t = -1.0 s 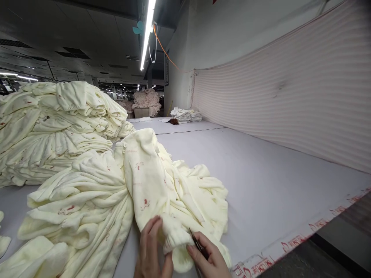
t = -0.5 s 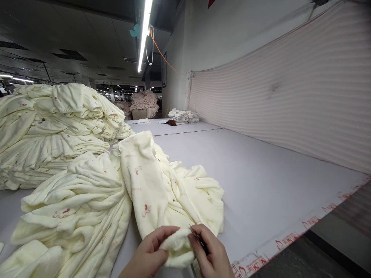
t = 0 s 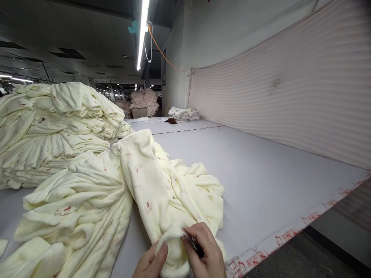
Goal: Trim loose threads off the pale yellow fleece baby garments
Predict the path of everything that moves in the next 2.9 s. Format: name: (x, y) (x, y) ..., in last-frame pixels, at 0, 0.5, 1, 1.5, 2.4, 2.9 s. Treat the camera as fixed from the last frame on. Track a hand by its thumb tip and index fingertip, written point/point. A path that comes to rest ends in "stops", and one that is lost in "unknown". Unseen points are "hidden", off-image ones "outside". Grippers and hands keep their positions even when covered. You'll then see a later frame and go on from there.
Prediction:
black thread snips: (195, 245) (194, 239) (204, 245) (211, 251) (226, 267) (223, 254)
pale yellow fleece baby garment: (148, 189) (149, 186) (149, 186) (148, 187) (135, 193) (128, 197)
left hand: (166, 243)/(178, 242) (166, 237)/(180, 232) (172, 240)/(183, 235) (171, 244)/(174, 233) unknown
right hand: (186, 238)/(182, 236) (186, 233)/(189, 240) (193, 244)/(191, 241) (201, 252)/(196, 243) (209, 263)/(205, 259) (222, 253)/(213, 245)

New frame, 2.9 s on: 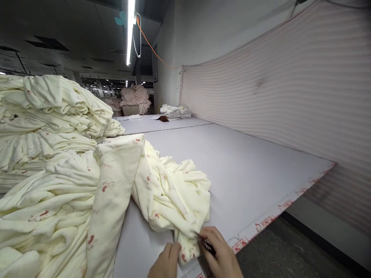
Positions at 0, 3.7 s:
black thread snips: (207, 246) (189, 217)
pale yellow fleece baby garment: (171, 216) (138, 212)
left hand: (185, 267)/(183, 245) (164, 255)/(164, 246)
right hand: (206, 245)/(198, 238) (183, 210)/(189, 231)

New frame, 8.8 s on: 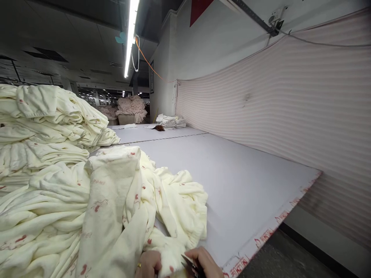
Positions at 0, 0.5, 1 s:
black thread snips: hidden (208, 251) (202, 238)

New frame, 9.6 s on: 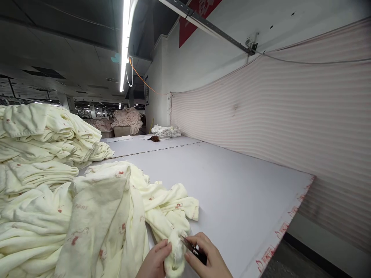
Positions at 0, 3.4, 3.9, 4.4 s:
black thread snips: (195, 250) (199, 228) (189, 242) (186, 231)
pale yellow fleece baby garment: (165, 228) (145, 227) stops
pale yellow fleece baby garment: hidden (171, 213) (166, 223) (167, 225)
left hand: (174, 242)/(179, 241) (185, 244)/(180, 227) unknown
right hand: (186, 251)/(183, 245) (193, 231)/(197, 236) (182, 240)/(177, 241) (181, 232)/(183, 234)

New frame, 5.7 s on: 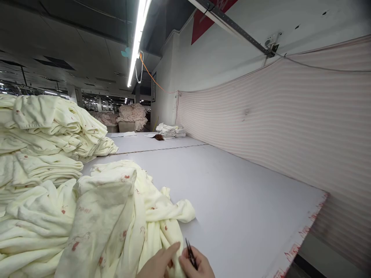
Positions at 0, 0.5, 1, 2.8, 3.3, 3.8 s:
black thread snips: (191, 255) (196, 248) (192, 258) hidden hidden (197, 270)
pale yellow fleece baby garment: (171, 238) (174, 250) (173, 256) (167, 255) (166, 252) (169, 257)
right hand: (181, 253)/(186, 261) (187, 246)/(186, 251) (182, 254)/(184, 264) unknown

